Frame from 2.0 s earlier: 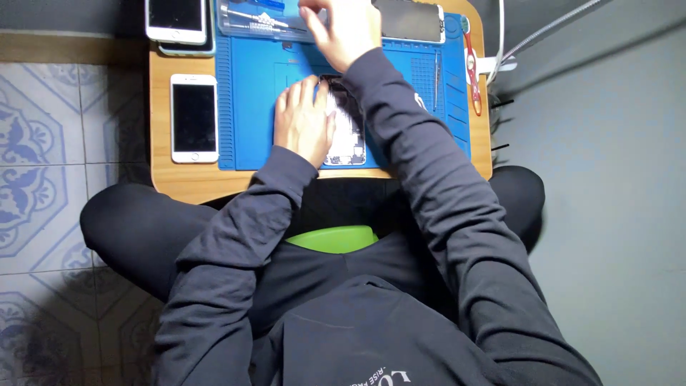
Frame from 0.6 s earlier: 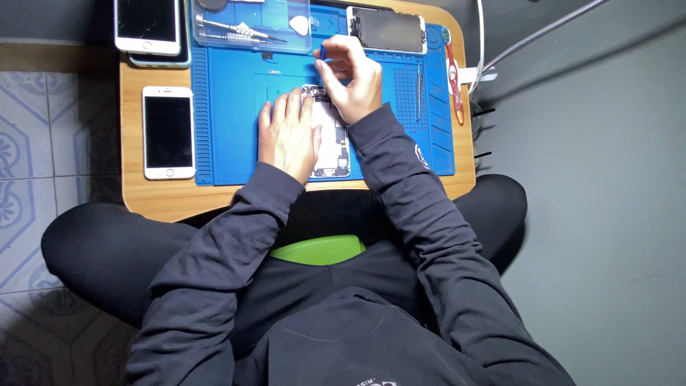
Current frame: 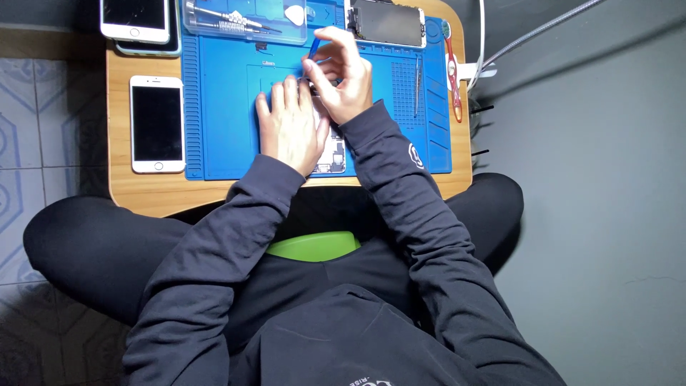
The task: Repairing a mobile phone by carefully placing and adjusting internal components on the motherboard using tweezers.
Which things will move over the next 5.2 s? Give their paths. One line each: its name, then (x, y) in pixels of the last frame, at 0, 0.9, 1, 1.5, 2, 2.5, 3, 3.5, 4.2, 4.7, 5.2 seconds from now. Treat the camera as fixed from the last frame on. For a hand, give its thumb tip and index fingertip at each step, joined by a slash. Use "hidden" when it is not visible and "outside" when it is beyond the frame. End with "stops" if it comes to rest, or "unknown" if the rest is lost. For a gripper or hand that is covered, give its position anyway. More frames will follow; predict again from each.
blue precision screwdriver: (312, 51) (309, 59) (309, 59) (307, 60) (307, 58) (307, 58) (303, 56) (299, 60) (304, 62) (307, 66) (312, 65)
right hand: (305, 65)/(318, 32) (305, 65)/(318, 38) (305, 66)/(316, 38) (303, 67)/(313, 40) (300, 67)/(311, 41) (298, 61)/(304, 47) (299, 62)/(302, 47) (300, 67)/(292, 48) (301, 63)/(300, 47) (309, 66)/(300, 45) (306, 62)/(313, 50)

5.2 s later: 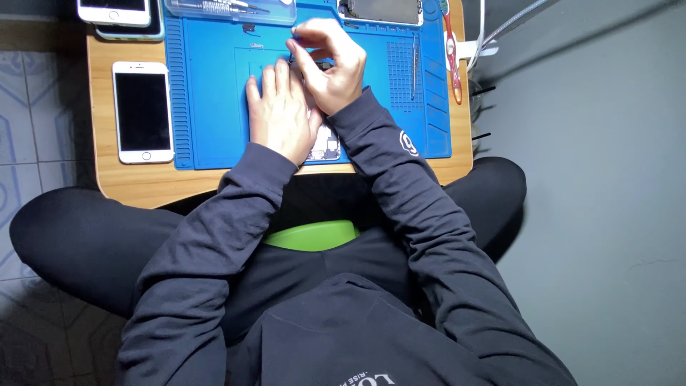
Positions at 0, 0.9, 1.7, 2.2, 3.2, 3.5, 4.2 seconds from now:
right hand: (289, 45)/(295, 31) (293, 45)/(290, 24) (294, 46)/(290, 25) (292, 46)/(288, 22) (293, 45)/(292, 18) stops

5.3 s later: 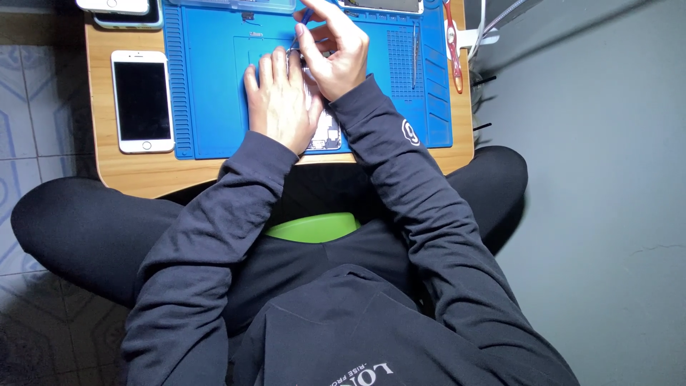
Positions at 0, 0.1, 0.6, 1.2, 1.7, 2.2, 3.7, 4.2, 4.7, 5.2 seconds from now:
blue precision screwdriver: (303, 23) (304, 21) (333, 11) (325, 24) (325, 23) outside hidden hidden hidden hidden
curved metal tweezers: (415, 58) (415, 58) (415, 58) (415, 58) (415, 58) (415, 58) hidden hidden (391, 38) (380, 53)
left hand: (315, 89)/(288, 53) (315, 89)/(288, 52) (318, 91)/(292, 52) (303, 67)/(301, 66) (295, 63)/(295, 68) (306, 70)/(307, 70) (301, 66)/(307, 68) (304, 67)/(309, 69) (310, 71)/(307, 69) (314, 73)/(311, 70)
right hand: (297, 30)/outside (298, 28)/outside (327, 12)/outside (321, 22)/outside (318, 21)/outside outside (382, 21)/(384, 9) (410, 46)/(407, 43) (391, 51)/(391, 55) (376, 57)/(372, 47)

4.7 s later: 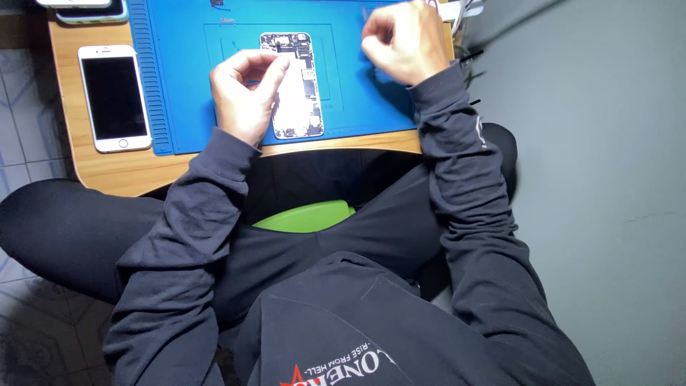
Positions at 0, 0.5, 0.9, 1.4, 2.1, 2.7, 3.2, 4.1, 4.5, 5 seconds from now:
curved metal tweezers: (368, 21) (355, 39) (373, 17) (360, 22) (341, 33) (341, 34) (341, 36) (340, 36) (328, 33) outside
left hand: (283, 63)/(280, 61) (287, 65)/(284, 62) (287, 69)/(285, 64) (295, 75)/(290, 73) (297, 79)/(291, 77) (300, 82)/(295, 79) (302, 83)/(296, 78) (303, 81)/(292, 76) (291, 88)/(264, 59) (290, 90)/(266, 70)
right hand: (369, 36)/(370, 40) (352, 43)/(346, 33) (362, 35)/(367, 27) (341, 40)/(337, 31) (323, 52)/(318, 44) (321, 54)/(319, 50) (320, 55)/(318, 50) (318, 54)/(317, 50) (302, 45)/(297, 42) (223, 1)/(223, 1)

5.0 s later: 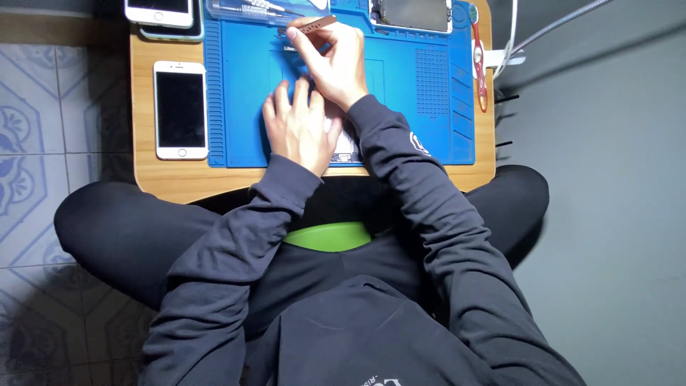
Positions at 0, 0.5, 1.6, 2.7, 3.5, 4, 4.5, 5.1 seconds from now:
curved metal tweezers: (309, 27) (294, 21) (371, 56) (356, 79) stops
left hand: (335, 116)/(315, 96) (335, 117)/(313, 94) (339, 116)/(318, 81) stops
right hand: (292, 33)/(290, 31) (278, 27)/(276, 20) (350, 59)/(349, 53) (342, 76)/(339, 68) stops

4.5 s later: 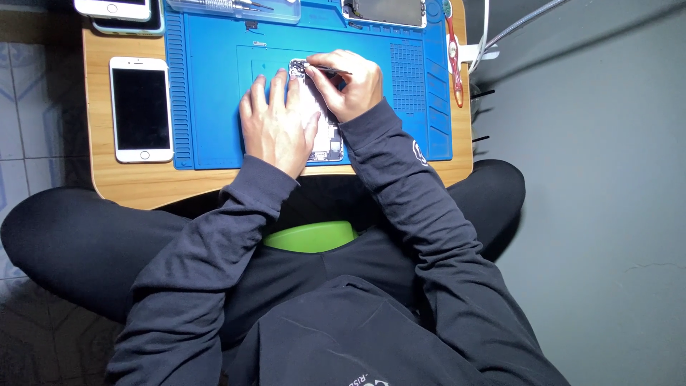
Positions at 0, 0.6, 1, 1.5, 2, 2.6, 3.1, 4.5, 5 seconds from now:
curved metal tweezers: (328, 70) (328, 70) (330, 68) (334, 67) (337, 67) (333, 66) (333, 66) (331, 67) (343, 54)
right hand: (310, 68)/(311, 59) (311, 67)/(310, 60) (311, 67)/(310, 58) (316, 66)/(314, 61) (318, 67)/(319, 64) (316, 64)/(315, 58) (315, 66)/(315, 61) (312, 65)/(312, 61) (316, 53)/(315, 48)

